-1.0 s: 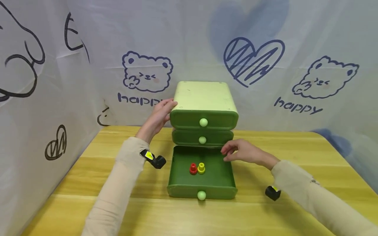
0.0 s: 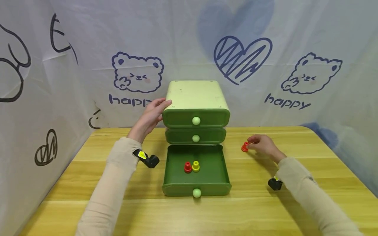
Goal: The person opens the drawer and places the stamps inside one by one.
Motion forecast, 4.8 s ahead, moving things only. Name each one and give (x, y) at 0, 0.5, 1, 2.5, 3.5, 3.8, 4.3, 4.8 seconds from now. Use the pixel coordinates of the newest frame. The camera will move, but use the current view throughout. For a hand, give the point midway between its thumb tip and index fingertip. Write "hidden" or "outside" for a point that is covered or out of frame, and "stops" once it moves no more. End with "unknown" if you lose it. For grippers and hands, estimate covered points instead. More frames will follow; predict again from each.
red stamp: (245, 147) (245, 145) (246, 146) (227, 149) (213, 158) (208, 160) (203, 163) (202, 164)
right hand: (242, 142) (238, 145) (239, 145) (222, 151) (210, 159) (206, 161) (201, 163) (199, 164)

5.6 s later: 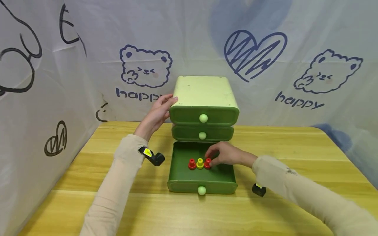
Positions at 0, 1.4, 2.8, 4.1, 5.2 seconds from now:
green drawer with round knob: (202, 172) (202, 172) (202, 165) (202, 160) (201, 151)
right hand: (205, 159) (200, 190) (201, 179) (199, 170) (198, 155)

